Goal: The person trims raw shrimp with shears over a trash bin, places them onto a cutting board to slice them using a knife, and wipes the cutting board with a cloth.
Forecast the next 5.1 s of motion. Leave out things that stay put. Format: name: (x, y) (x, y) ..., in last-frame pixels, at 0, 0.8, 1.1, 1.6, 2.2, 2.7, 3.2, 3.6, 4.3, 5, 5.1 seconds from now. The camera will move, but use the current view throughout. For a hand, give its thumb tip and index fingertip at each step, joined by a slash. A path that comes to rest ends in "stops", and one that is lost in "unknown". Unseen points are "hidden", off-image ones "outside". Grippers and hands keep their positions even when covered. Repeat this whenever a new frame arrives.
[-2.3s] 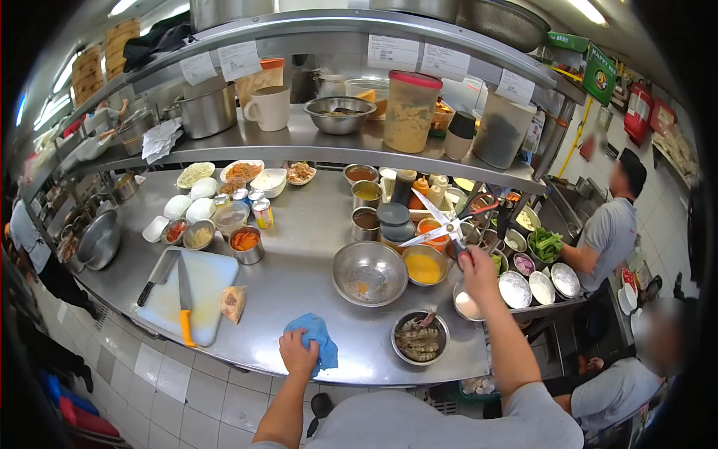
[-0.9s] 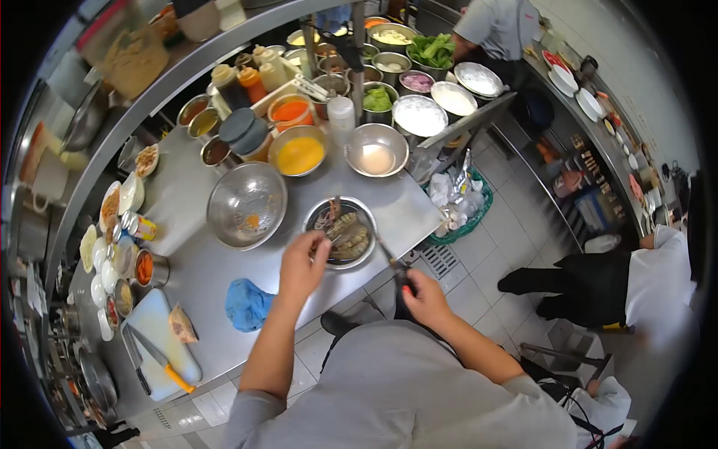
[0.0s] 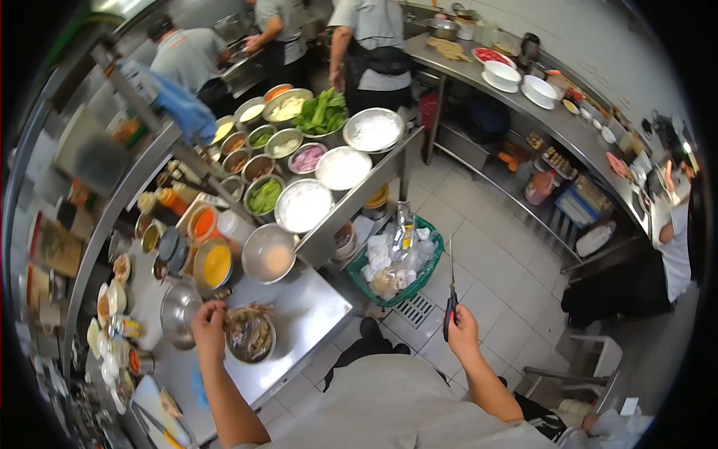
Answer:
kitchen shears with black and red handles: (452, 290) (488, 230) (509, 226) (506, 222) (484, 231) (479, 251) (471, 235) (472, 245) (459, 261) (471, 266) (471, 264)
raw shrimp: (241, 315) (378, 213) (396, 198) (417, 200) (436, 209) (409, 215) (415, 217) (407, 217) (409, 230) (418, 239) (423, 235)
left hand: (220, 309)/(222, 303) (383, 229)/(378, 211) (406, 210)/(399, 194) (420, 203)/(416, 210) (425, 196)/(428, 208) (393, 202)/(402, 210) (398, 211)/(411, 220) (406, 221)/(399, 216) (411, 239)/(402, 226) (417, 247)/(410, 239) (420, 242)/(415, 234)
right hand: (447, 313)/(446, 311) (484, 249)/(486, 249) (506, 243)/(507, 245) (512, 240)/(505, 244) (493, 240)/(481, 254) (496, 264)/(477, 276) (474, 249)/(466, 267) (484, 259)/(472, 272) (466, 273)/(462, 289) (477, 273)/(473, 290) (478, 270)/(472, 288)

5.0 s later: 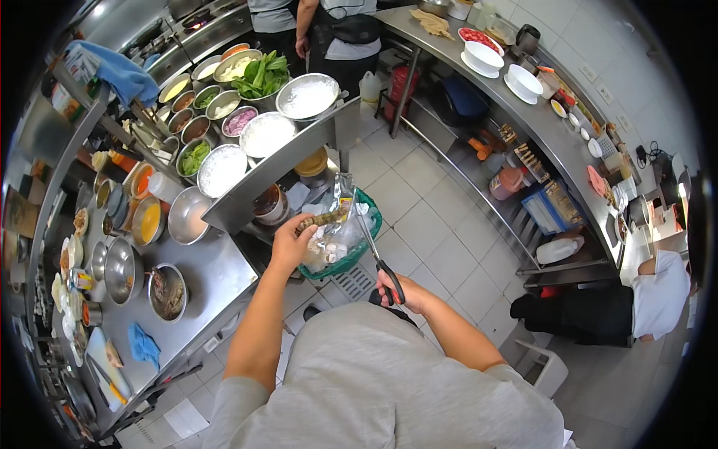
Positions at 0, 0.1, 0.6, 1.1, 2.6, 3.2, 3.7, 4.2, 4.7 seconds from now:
kitchen shears with black and red handles: (377, 257) (376, 255) (376, 250) (353, 251) (315, 227) (311, 222) (310, 228) (299, 221) (298, 220)
raw shrimp: (321, 219) (323, 216) (311, 218) (271, 210) (296, 226) (287, 227) (287, 233) (278, 227) (287, 232)
left hand: (317, 227)/(313, 218) (317, 223)/(314, 213) (305, 224)/(301, 216) (254, 208)/(262, 199) (297, 228)/(299, 215) (303, 235)/(301, 223) (301, 239)/(300, 225) (287, 225)/(287, 213) (270, 217)/(279, 209)
right hand: (380, 267)/(378, 284) (380, 265)/(376, 282) (375, 260)/(376, 279) (417, 238)/(371, 300) (333, 239)/(331, 225) (318, 244)/(308, 228) (324, 243)/(317, 228) (301, 244)/(303, 232) (296, 243)/(300, 233)

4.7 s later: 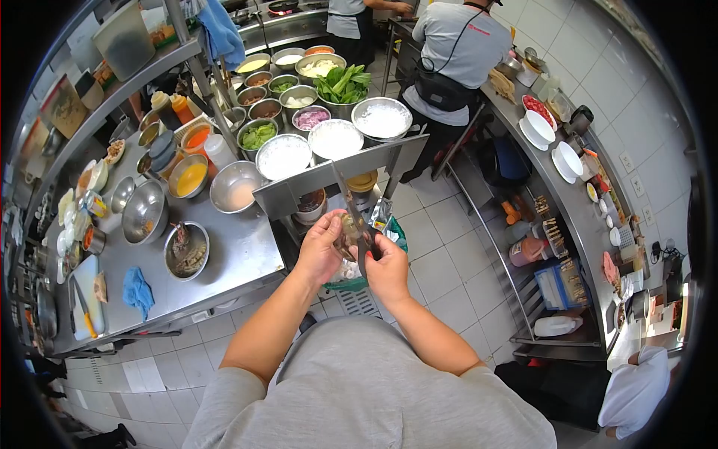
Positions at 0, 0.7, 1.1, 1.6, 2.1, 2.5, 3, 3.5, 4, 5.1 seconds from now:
kitchen shears with black and red handles: (360, 226) (348, 253) (351, 249) (346, 255) (342, 264) (344, 271) (344, 271) (348, 260) (341, 275) (343, 280)
raw shrimp: (347, 232) (300, 200) (298, 199) (305, 201) (305, 216) (307, 217) (312, 230) (323, 212) (301, 214) (295, 214)
left hand: (336, 214)/(346, 210) (282, 171)/(293, 165) (277, 171)/(288, 162) (289, 174)/(297, 165) (295, 188)/(303, 175) (294, 190)/(300, 179) (298, 203)/(307, 195) (297, 209)/(325, 219) (281, 181)/(296, 193) (259, 176)/(292, 196)
right hand: (353, 246)/(357, 237) (408, 248)/(353, 310) (414, 242)/(359, 304) (393, 262)/(347, 306) (354, 288)/(351, 305) (348, 294)/(353, 315) (347, 287)/(350, 310) (342, 282)/(353, 293) (337, 299)/(349, 302) (337, 308)/(351, 305)

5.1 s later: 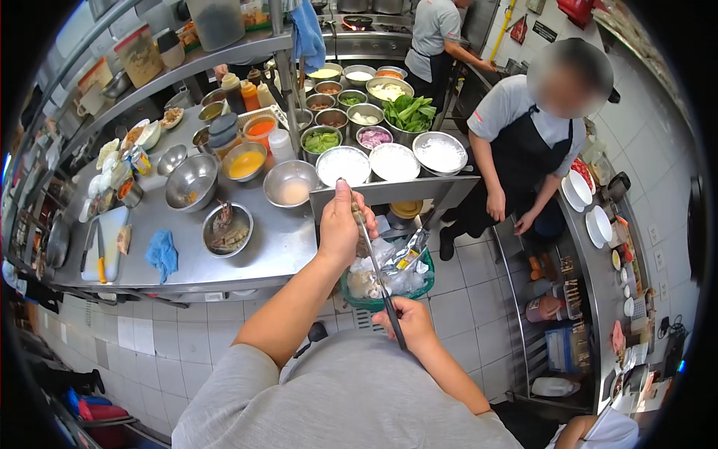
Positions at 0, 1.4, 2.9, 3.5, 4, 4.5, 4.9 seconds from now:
kitchen shears with black and red handles: (384, 292) (358, 276) (338, 197) (366, 217) (344, 229) (345, 245) (370, 242)
raw shrimp: (360, 220) (334, 197) (275, 180) (223, 211) hidden hidden hidden
left hand: (336, 178)/(360, 203) (317, 179)/(353, 170) (272, 182)/(276, 185) (224, 211)/(223, 209) (227, 219)/(224, 219) (200, 232)/(193, 224) (210, 230)/(212, 217)
right hand: (372, 315)/(384, 316) (340, 308)/(359, 309) (336, 221)/(323, 233) (372, 226)/(350, 247) (344, 240)/(331, 259) (344, 256)/(330, 273) (371, 257)/(356, 275)

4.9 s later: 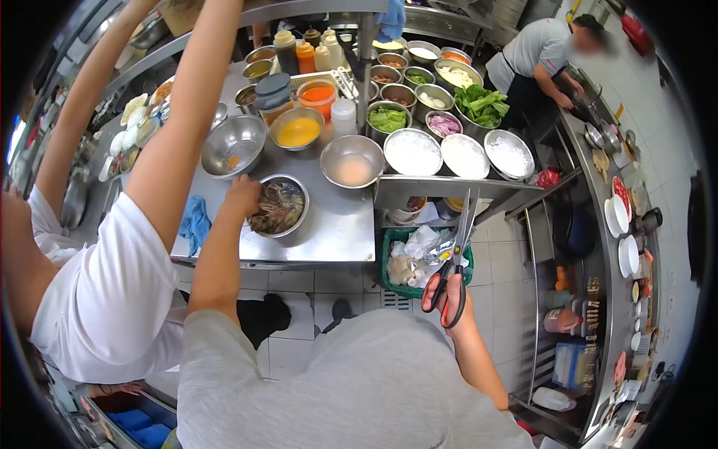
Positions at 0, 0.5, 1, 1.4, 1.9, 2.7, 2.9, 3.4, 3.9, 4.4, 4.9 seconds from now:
kitchen shears with black and red handles: (457, 254) (492, 281) (492, 298) (502, 298) (490, 297) (463, 303) (473, 312) (487, 306) (494, 311) (515, 323) (508, 321)
raw shrimp: (264, 200) (303, 199) (499, 213) (506, 245) (481, 235) (457, 260) (454, 272) (472, 254) (465, 250) (484, 250) (494, 258)
left hand: (253, 204)/(256, 190) (305, 195)/(299, 191) (502, 210)/(496, 207) (508, 237)/(501, 240) (481, 243)/(478, 229) (444, 281)/(448, 269) (451, 285)/(453, 269) (468, 260)/(473, 248) (461, 256)/(467, 241) (480, 255)/(489, 241) (488, 262)/(499, 250)
right hand: (459, 272)/(433, 284) (493, 286)/(472, 298) (489, 308)/(470, 313) (505, 310)/(475, 316) (491, 310)/(472, 318) (477, 307)/(463, 330) (474, 317)/(462, 335) (491, 317)/(467, 330) (490, 318)/(476, 331) (544, 347)/(498, 360) (542, 342)/(494, 360)

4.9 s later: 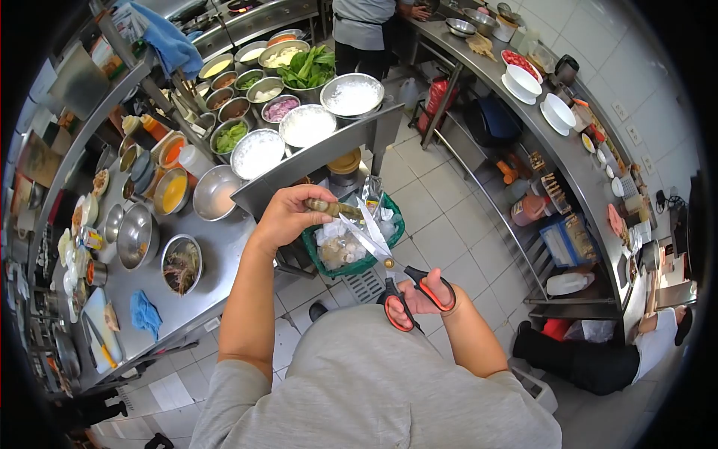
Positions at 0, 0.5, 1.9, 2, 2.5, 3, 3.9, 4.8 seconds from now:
kitchen shears with black and red handles: (388, 263) (386, 271) (357, 275) (355, 273) (356, 274) (354, 269) (340, 274) (328, 276)
raw shrimp: (333, 209) (324, 212) (315, 224) (316, 224) (305, 217) (302, 212) (264, 199) (247, 195)
left hand: (329, 217)/(334, 198) (326, 220)/(334, 204) (284, 197)/(323, 201) (292, 192)/(308, 203) (291, 191)/(301, 200) (280, 177)/(298, 194) (224, 181)/(266, 190) (221, 185)/(264, 203)
right hand: (444, 266)/(403, 308) (424, 295)/(404, 310) (360, 303)/(372, 304) (360, 303)/(373, 303) (357, 306)/(368, 298) (351, 301)/(370, 296) (339, 306)/(359, 300) (324, 308)/(347, 303)

